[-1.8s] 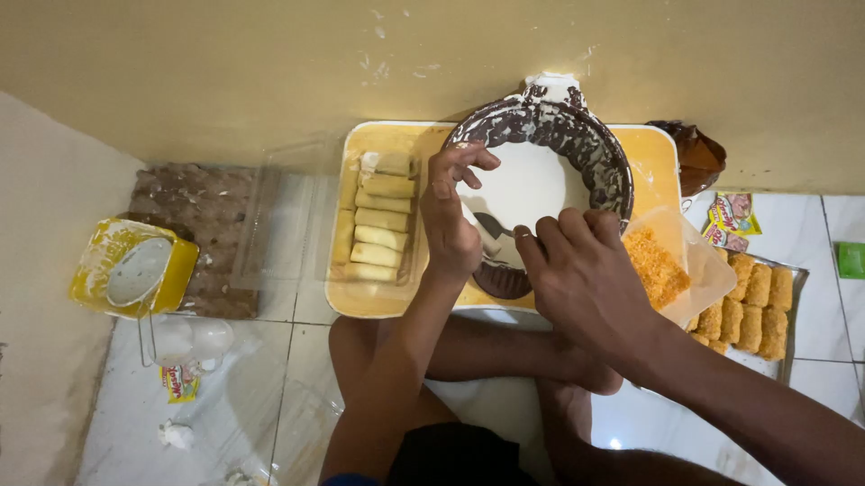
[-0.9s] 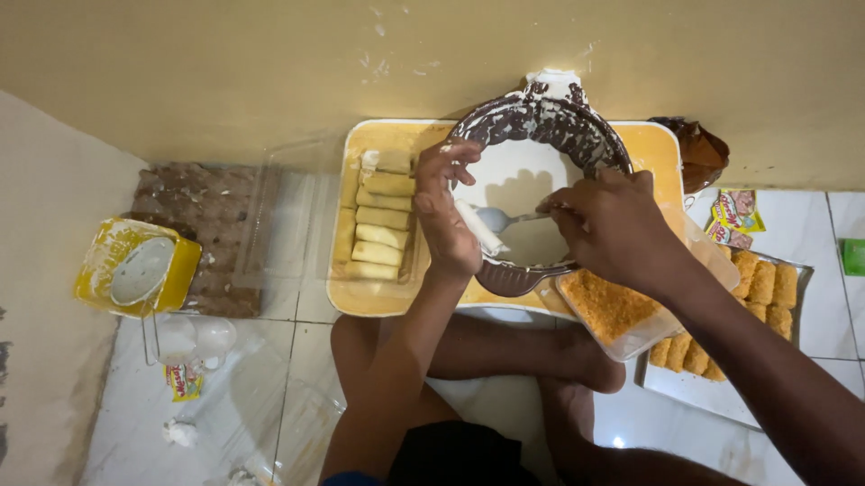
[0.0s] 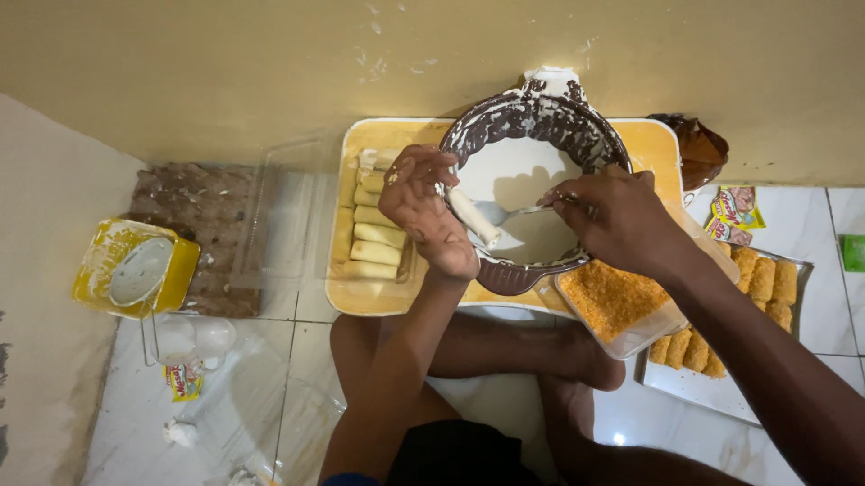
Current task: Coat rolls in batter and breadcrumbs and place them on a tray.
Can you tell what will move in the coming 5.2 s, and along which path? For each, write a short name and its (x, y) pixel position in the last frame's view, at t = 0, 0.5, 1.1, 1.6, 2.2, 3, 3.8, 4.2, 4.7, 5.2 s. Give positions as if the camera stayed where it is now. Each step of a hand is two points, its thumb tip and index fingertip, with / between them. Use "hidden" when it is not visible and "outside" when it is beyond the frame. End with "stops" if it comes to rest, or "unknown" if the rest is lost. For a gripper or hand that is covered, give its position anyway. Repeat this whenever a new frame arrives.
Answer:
metal spoon: (524, 211) (577, 196) (739, 260) (759, 231) (540, 147) (573, 124) stops
filled pastry roll: (473, 216) (520, 200) (667, 251) (636, 264) (636, 264) (636, 264) (636, 264) (637, 263) (638, 263) (648, 258)
clear plastic tub of breadcrumbs: (638, 283) (638, 283) (638, 283) (638, 283) (638, 283) (644, 273) (653, 275) (668, 271) (653, 277) (655, 276)
left hand: (404, 234)/(410, 168) (434, 214)/(437, 165) (466, 189)/(445, 157) (483, 184)/(461, 152) (457, 201)/(487, 179) (621, 358)/(628, 308) (627, 289)/(641, 271) (646, 276)/(668, 241) (609, 284)/(611, 281) (614, 300)/(622, 279)
right hand: (559, 207)/(555, 207) (630, 198)/(613, 195) (794, 274)/(770, 263) (849, 247)/(813, 232) (568, 129)/(559, 121) (696, 249)/(676, 229) (689, 268)/(682, 261) (670, 286)/(666, 260) (663, 276)/(662, 270) (677, 267)/(672, 251)

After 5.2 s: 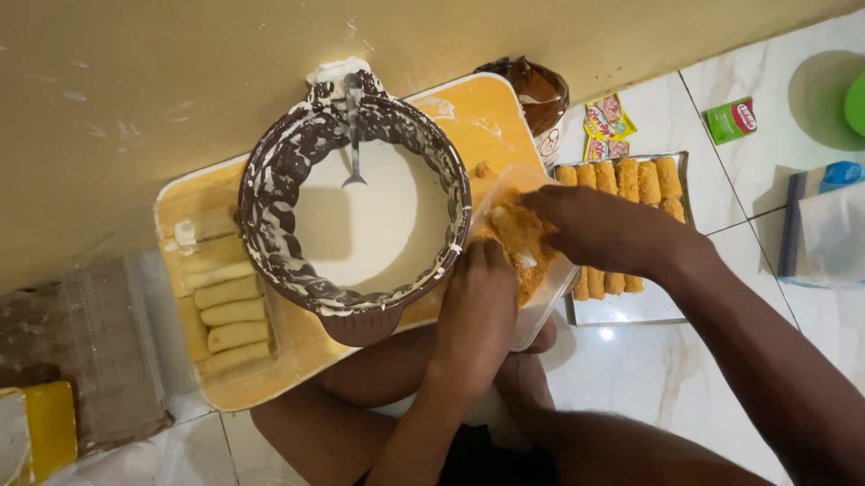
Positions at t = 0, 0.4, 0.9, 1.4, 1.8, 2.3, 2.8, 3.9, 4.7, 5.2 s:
metal spoon: (354, 138) (354, 138) (354, 138) (354, 138) (354, 138) (354, 138) (354, 138) (413, 131) (420, 130) (410, 133)
clear plastic tub of breadcrumbs: (522, 257) (524, 255) (523, 252) (523, 254) (524, 252) (524, 252) (542, 251) stops
left hand: (498, 290)/(496, 266) (492, 274)/(489, 268) (495, 273)/(497, 270) (497, 279)/(498, 266) (512, 295)/(510, 276) (487, 272)/(498, 265) (511, 266)/(524, 219) (504, 364)/(499, 261) (499, 362)/(498, 274) (503, 369)/(497, 277)
right hand: (541, 238)/(534, 219) (541, 250)/(536, 229) (535, 244)/(556, 247) (575, 237)/(549, 240) (561, 214)/(531, 209) (547, 212)/(530, 205) (545, 156)/(520, 126) (449, 99)/(448, 122) (475, 80)/(452, 112) (478, 87)/(441, 104)

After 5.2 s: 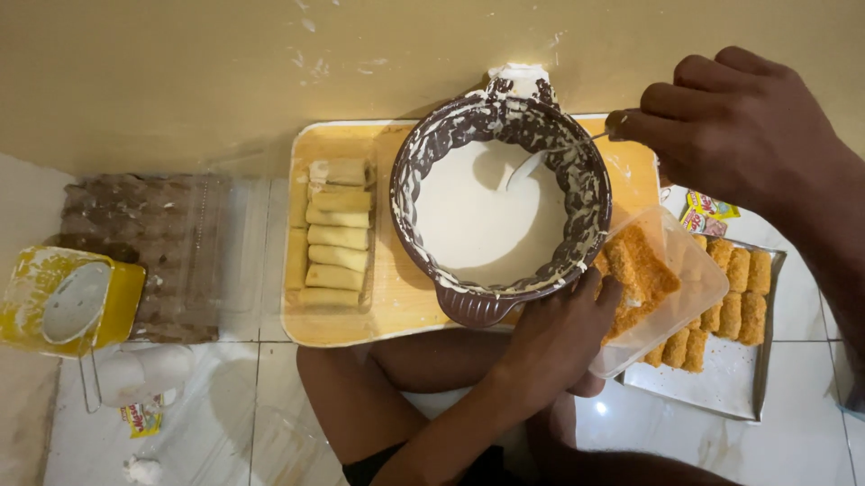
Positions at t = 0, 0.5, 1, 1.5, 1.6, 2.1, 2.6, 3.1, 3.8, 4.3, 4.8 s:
metal spoon: (574, 143) (583, 135) (574, 118) (550, 96) (549, 95) (541, 85) (548, 80) (548, 80) (548, 80) (555, 86) (573, 97)
clear plastic tub of breadcrumbs: (639, 290) (640, 289) (640, 288) (638, 286) (637, 288) (636, 285) (636, 282) (629, 279) (623, 281) (631, 282) (633, 281)
left hand: (571, 390)/(602, 301) (583, 323)/(602, 295) (589, 313)/(601, 297) (585, 311)/(599, 292) (582, 321)/(601, 286) (574, 350)/(602, 287) (585, 310)/(591, 289) (589, 314)/(605, 296) (597, 319)/(607, 305) (611, 366)/(606, 302) (608, 371)/(606, 301)
right hand: (661, 121)/(621, 126) (674, 128)/(633, 120) (650, 99)/(635, 110) (593, 93)/(598, 111) (596, 89)/(602, 106) (591, 73)/(578, 91) (710, 137)/(709, 138) (702, 288)/(695, 275) (681, 229)/(692, 216) (614, 90)/(623, 110) (633, 90)/(618, 111)

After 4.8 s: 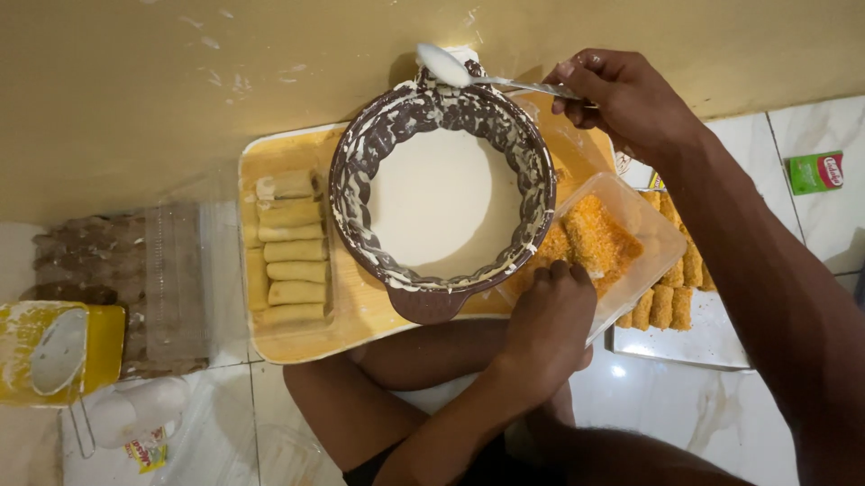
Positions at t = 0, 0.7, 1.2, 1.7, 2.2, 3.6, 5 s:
metal spoon: (503, 82) (504, 84) (490, 65) (490, 70) (493, 78) stops
left hand: (584, 353)/(573, 283) (579, 354)/(572, 284) (572, 353)/(571, 284) (561, 338)/(569, 280) (562, 339)/(571, 281) (561, 349)/(570, 284) (562, 309)/(565, 287)
right hand: (561, 66)/(551, 89) (551, 90)/(559, 96) (539, 68)/(542, 78) (532, 85)/(538, 81) (523, 94)/(526, 85) (534, 100)/(528, 80) (618, 251)/(606, 219)

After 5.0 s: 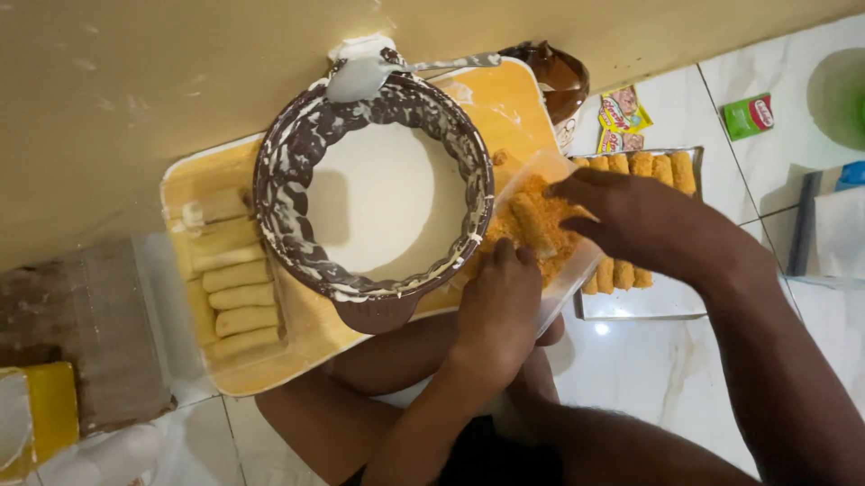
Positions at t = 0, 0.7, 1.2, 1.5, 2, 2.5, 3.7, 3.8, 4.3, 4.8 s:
filled pastry roll: (532, 225) (532, 225) (532, 225) (532, 225) (522, 242) (523, 246) (524, 251) (524, 249) (528, 255) (530, 254)
left hand: (522, 291)/(521, 268) (553, 273)/(553, 258) (534, 282)/(538, 272) (550, 271)/(537, 250) (521, 291)/(504, 274) (493, 287)/(496, 275) (506, 281)/(503, 273) (497, 279)/(495, 271) (498, 297)/(498, 266) (500, 296)/(503, 266)
right hand: (564, 226)/(549, 195) (601, 176)/(603, 157) (566, 176)/(573, 156) (565, 177)/(572, 154) (532, 243)/(540, 211) (547, 220)/(545, 220) (559, 274)/(543, 239) (556, 272)/(534, 231) (545, 247)/(543, 241) (543, 254)/(524, 228)

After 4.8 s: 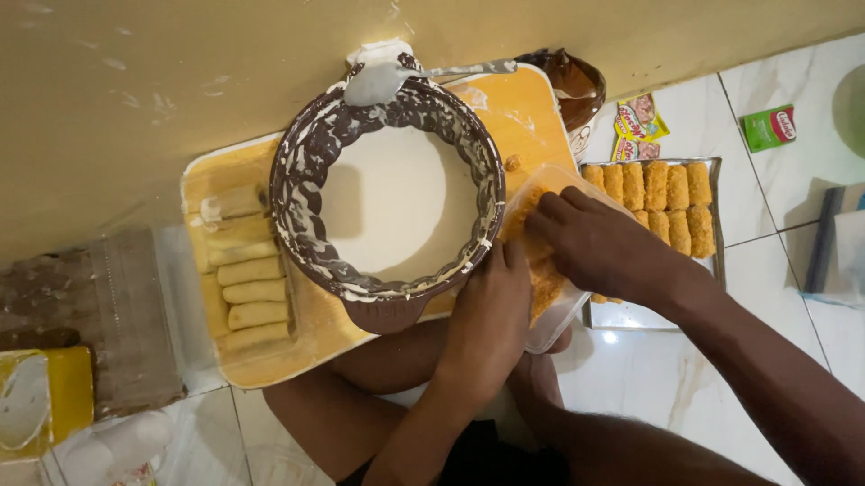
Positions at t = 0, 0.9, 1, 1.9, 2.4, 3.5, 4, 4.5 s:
filled pastry roll: (539, 257) (544, 253) (544, 252) (547, 244) (551, 234) (545, 251) (577, 233) (759, 250)
left hand: (507, 297)/(512, 267) (516, 283)/(517, 234) (533, 288)/(518, 230) (543, 281)/(522, 220) (553, 336)/(513, 223) (522, 280)/(519, 259) (557, 262)/(546, 223) (764, 290)/(750, 243)
right hand: (552, 257)/(534, 230) (545, 276)/(524, 247) (531, 278)/(528, 262) (551, 259)/(535, 235) (553, 237)/(556, 203) (560, 251)/(534, 247) (591, 249)/(579, 216) (769, 239)/(772, 208)

